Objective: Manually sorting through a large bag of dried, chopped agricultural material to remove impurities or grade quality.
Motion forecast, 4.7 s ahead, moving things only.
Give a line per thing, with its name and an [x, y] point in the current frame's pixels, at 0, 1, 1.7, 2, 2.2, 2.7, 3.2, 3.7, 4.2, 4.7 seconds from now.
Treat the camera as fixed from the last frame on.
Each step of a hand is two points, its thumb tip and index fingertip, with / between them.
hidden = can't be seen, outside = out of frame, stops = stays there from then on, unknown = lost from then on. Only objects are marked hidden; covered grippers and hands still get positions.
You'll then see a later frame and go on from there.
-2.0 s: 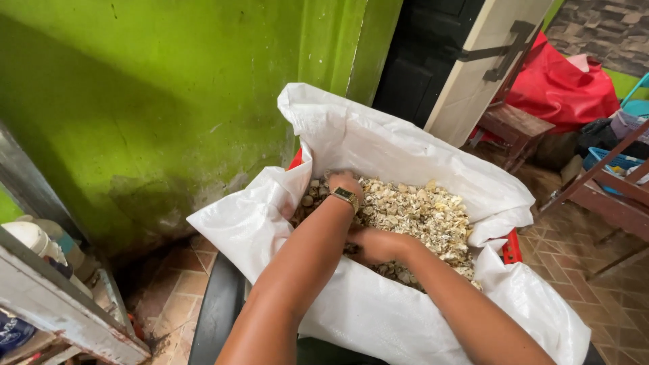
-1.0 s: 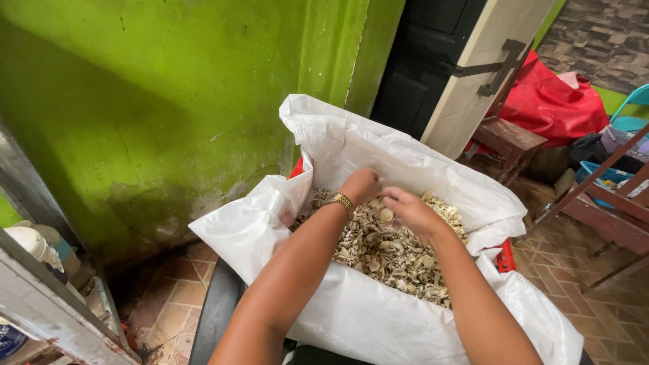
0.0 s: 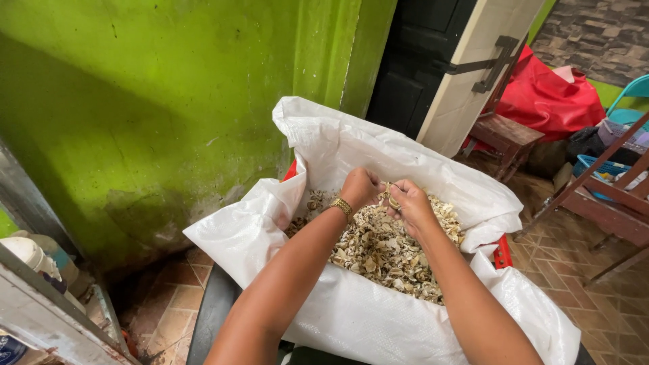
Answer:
handful of dried beige chips: [390, 196] [396, 193] [390, 189] [397, 187] [386, 187] [383, 190] [383, 189] [385, 182] [392, 185] [398, 187]
left hand: [386, 189]/[382, 188] [412, 208]/[403, 188] [397, 201]/[393, 192] [395, 191]/[394, 186] [386, 185]/[385, 186] [385, 183]/[381, 187] [382, 180]/[381, 186] [385, 179]/[381, 182] [390, 188]/[388, 191] [396, 181]/[395, 197]
right hand: [391, 185]/[392, 188] [413, 175]/[396, 186] [393, 184]/[390, 183] [398, 184]/[398, 172] [390, 185]/[389, 176] [390, 186]/[386, 190] [384, 185]/[381, 183] [385, 183]/[386, 178] [397, 184]/[392, 186] [400, 180]/[395, 190]

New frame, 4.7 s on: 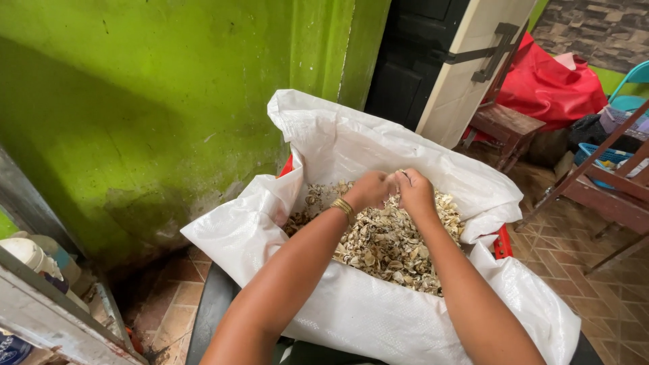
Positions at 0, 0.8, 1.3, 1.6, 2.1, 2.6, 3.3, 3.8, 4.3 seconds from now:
handful of dried beige chips: [396, 179] [383, 169] [395, 183] [391, 175] hidden hidden hidden hidden hidden
left hand: [395, 174]/[394, 190] [389, 167]/[391, 183] [397, 179]/[398, 185] [391, 176]/[391, 188] [353, 177]/[349, 181] [351, 179]/[347, 188] [386, 180]/[377, 193] [387, 172]/[386, 183] [388, 175]/[388, 191]
right hand: [398, 172]/[394, 182] [390, 172]/[384, 173] [401, 172]/[392, 180] [390, 180]/[389, 185] [377, 205]/[363, 190] [342, 241]/[331, 228] [382, 178]/[380, 173] [388, 173]/[381, 170] [394, 173]/[385, 176]

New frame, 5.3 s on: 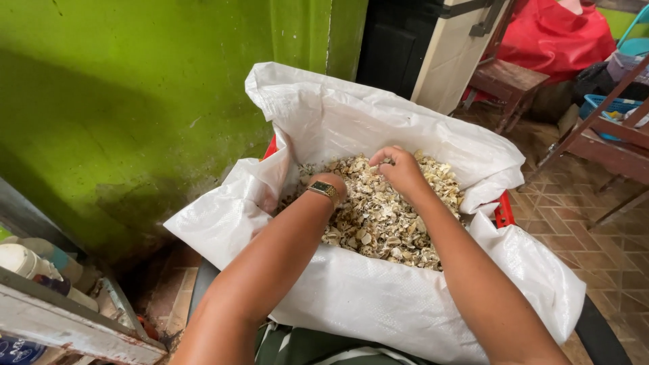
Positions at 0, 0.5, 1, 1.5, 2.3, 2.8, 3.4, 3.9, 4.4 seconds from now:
handful of dried beige chips: hidden hidden [369, 198] [375, 149] [375, 149] [375, 147] [372, 145] [379, 144] [365, 143]
left hand: [340, 190]/[333, 198] [337, 181]/[335, 182] [359, 201]/[353, 205] [365, 155]/[366, 148] [375, 160]/[370, 155] [364, 147]/[366, 142] [380, 153]/[369, 142] [385, 132]/[379, 141] [373, 151]/[371, 140]
right hand: [384, 170]/[372, 165] [386, 151]/[379, 155] [369, 210]/[363, 190] [378, 151]/[380, 156] [383, 138]/[378, 142] [386, 152]/[380, 135] [381, 170]/[376, 140] [386, 139]/[385, 152] [374, 159]/[377, 146]

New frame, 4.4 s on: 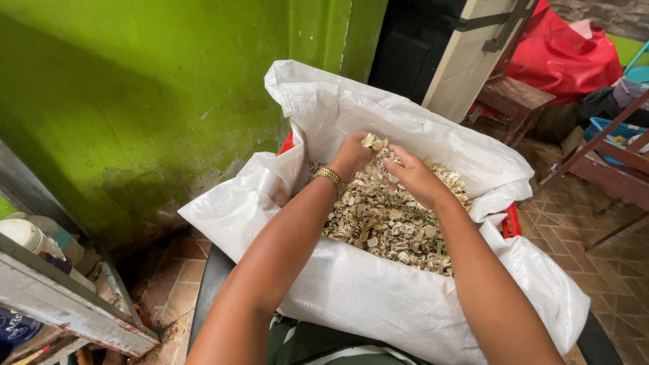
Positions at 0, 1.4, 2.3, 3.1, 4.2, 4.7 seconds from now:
left hand: [385, 154]/[383, 143] [381, 156]/[374, 142] [372, 152]/[372, 149] [374, 157]/[372, 162] [380, 144]/[377, 161] [380, 148]/[375, 152]
right hand: [387, 161]/[390, 150] [396, 158]/[400, 145] [400, 152]/[396, 155] [393, 158]/[389, 159] [407, 150]/[396, 149] [386, 162]/[383, 149]

